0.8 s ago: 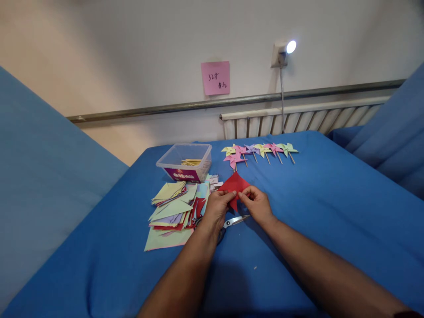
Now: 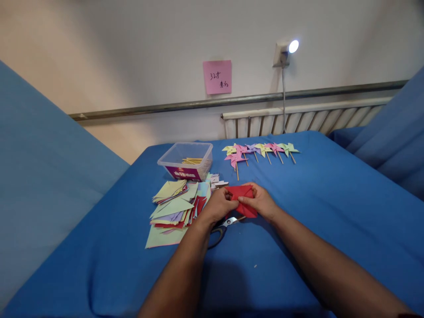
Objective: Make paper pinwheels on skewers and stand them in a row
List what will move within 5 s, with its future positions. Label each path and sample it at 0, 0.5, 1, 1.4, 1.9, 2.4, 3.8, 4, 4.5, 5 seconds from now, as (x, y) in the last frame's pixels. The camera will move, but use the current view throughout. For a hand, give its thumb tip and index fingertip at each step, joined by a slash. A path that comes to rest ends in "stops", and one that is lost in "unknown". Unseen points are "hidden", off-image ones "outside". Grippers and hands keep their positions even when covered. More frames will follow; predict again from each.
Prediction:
red paper pinwheel: (242, 198) (245, 190) (238, 189) (232, 185) (238, 188) (239, 187) (240, 188) (238, 190) (240, 203) (244, 190)
left hand: (240, 203)/(241, 197) (244, 192)/(242, 190) (237, 188)/(234, 186) (229, 186)/(227, 183) (238, 189)/(236, 187) (240, 190)/(237, 187) (240, 191)/(238, 188) (238, 191)/(236, 188) (240, 204)/(238, 202) (245, 192)/(242, 193)
right hand: (239, 198)/(241, 189) (247, 187)/(251, 184) (247, 188)/(249, 180) (239, 198)/(237, 192) (241, 192)/(243, 195) (242, 191)/(245, 194) (241, 191)/(244, 196) (245, 189)/(249, 182) (239, 201)/(240, 189) (247, 187)/(251, 183)

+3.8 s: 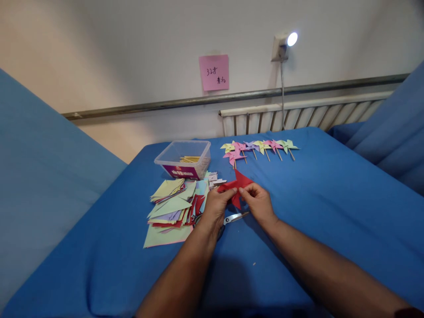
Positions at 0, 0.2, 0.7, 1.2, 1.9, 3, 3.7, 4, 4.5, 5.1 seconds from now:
red paper pinwheel: (238, 186) (236, 188) (238, 201) (242, 189) (240, 189) (235, 188) (233, 187) (235, 187) stops
left hand: (238, 189)/(236, 186) (236, 190)/(234, 186) (238, 203)/(236, 201) (243, 191)/(240, 191) (241, 192)/(239, 191) (236, 190)/(234, 189) (233, 187)/(232, 186) (236, 188)/(234, 187) (238, 190)/(236, 189) (239, 190)/(236, 190)
right hand: (239, 189)/(243, 195) (243, 187)/(247, 180) (237, 200)/(238, 188) (245, 185)/(250, 181) (242, 188)/(247, 183) (239, 192)/(241, 193) (240, 190)/(243, 190) (239, 191)/(242, 193) stops

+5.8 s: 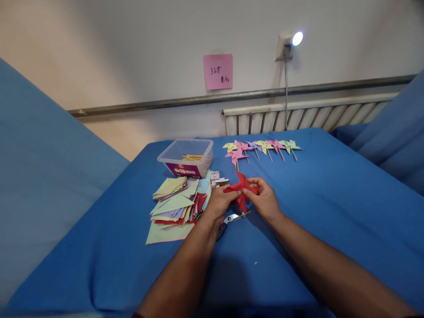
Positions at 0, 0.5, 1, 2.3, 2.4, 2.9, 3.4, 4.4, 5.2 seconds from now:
red paper pinwheel: (242, 189) (242, 190) (216, 174) (214, 174) (214, 174) (214, 175) (218, 176) stops
left hand: (243, 193)/(242, 191) (245, 194)/(241, 194) (217, 176)/(215, 177) (214, 176)/(212, 178) (215, 176)/(212, 178) (215, 176)/(212, 178) (219, 177)/(216, 178) stops

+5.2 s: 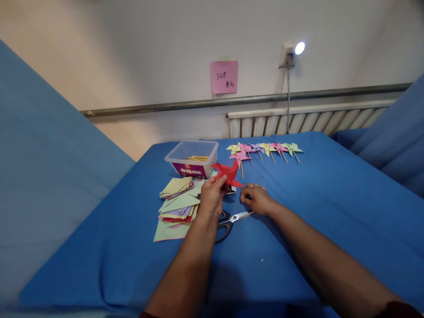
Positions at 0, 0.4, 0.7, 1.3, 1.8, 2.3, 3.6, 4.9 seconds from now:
red paper pinwheel: (228, 175) (228, 175) (228, 175) (228, 175) (228, 175) (239, 178) (245, 179) (246, 181)
left hand: (228, 176)/(225, 178) (228, 176)/(226, 178) (229, 176)/(226, 177) (229, 176)/(226, 178) (229, 176)/(227, 178) (241, 182)/(239, 185) (242, 187)/(245, 185) (244, 185)/(242, 185)
right hand: (243, 199)/(243, 203) (245, 197)/(243, 198) (248, 196)/(246, 197) (246, 197)/(244, 198) (249, 193)/(248, 195) (246, 186)/(244, 187) (249, 185)/(247, 187) (247, 184)/(248, 181)

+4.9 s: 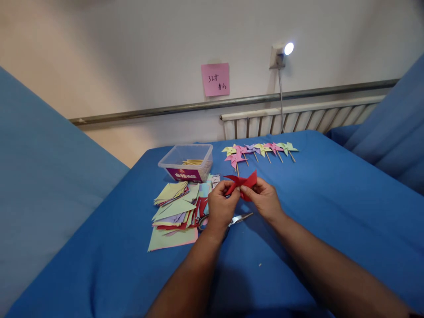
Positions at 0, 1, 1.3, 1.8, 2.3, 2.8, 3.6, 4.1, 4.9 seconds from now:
left hand: (239, 189)/(237, 189) (242, 189)/(240, 190) (241, 189)/(241, 189) (240, 187)/(238, 188) (241, 187)/(236, 181) (245, 193)/(245, 183) (234, 185)/(234, 186) (234, 185)/(233, 186) (242, 190)/(241, 190)
right hand: (241, 188)/(243, 185) (243, 188)/(243, 187) (243, 187)/(244, 187) (246, 185)/(243, 185) (245, 183)/(245, 183) (249, 185)/(248, 188) (238, 196)/(232, 187) (245, 191)/(244, 184) (245, 186)/(245, 186)

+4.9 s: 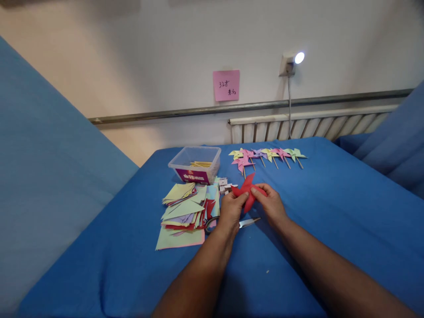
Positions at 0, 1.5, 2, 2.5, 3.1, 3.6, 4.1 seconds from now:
red paper pinwheel: (248, 193) hidden (247, 200) (236, 186) (224, 178) (237, 186) (241, 187)
wooden skewer: hidden hidden (200, 148) (261, 192) (260, 204) (251, 213) (249, 212)
left hand: (251, 193)/(249, 193) (248, 191)/(252, 199) (251, 198)/(250, 198) (239, 187)/(237, 188) (226, 180)/(222, 179) (238, 187)/(236, 188) (243, 190)/(239, 192)

